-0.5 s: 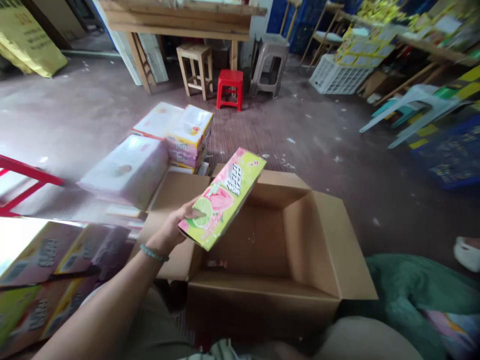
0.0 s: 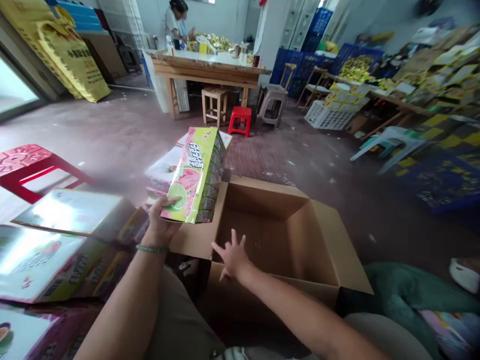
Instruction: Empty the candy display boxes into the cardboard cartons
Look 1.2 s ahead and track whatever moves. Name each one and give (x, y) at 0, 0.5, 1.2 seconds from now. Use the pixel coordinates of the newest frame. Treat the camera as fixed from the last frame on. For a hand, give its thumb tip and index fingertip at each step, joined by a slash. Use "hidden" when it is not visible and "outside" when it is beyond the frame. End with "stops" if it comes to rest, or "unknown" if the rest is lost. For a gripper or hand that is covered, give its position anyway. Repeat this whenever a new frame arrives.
green and pink candy display box: (195, 175) (154, 165) (166, 169)
open brown cardboard carton: (271, 245) (273, 246) (302, 240)
left hand: (175, 196)/(176, 191) (131, 190)/(140, 176) (144, 189)/(158, 176)
right hand: (221, 285)/(214, 247) (217, 262)/(209, 236) (246, 258)/(242, 242)

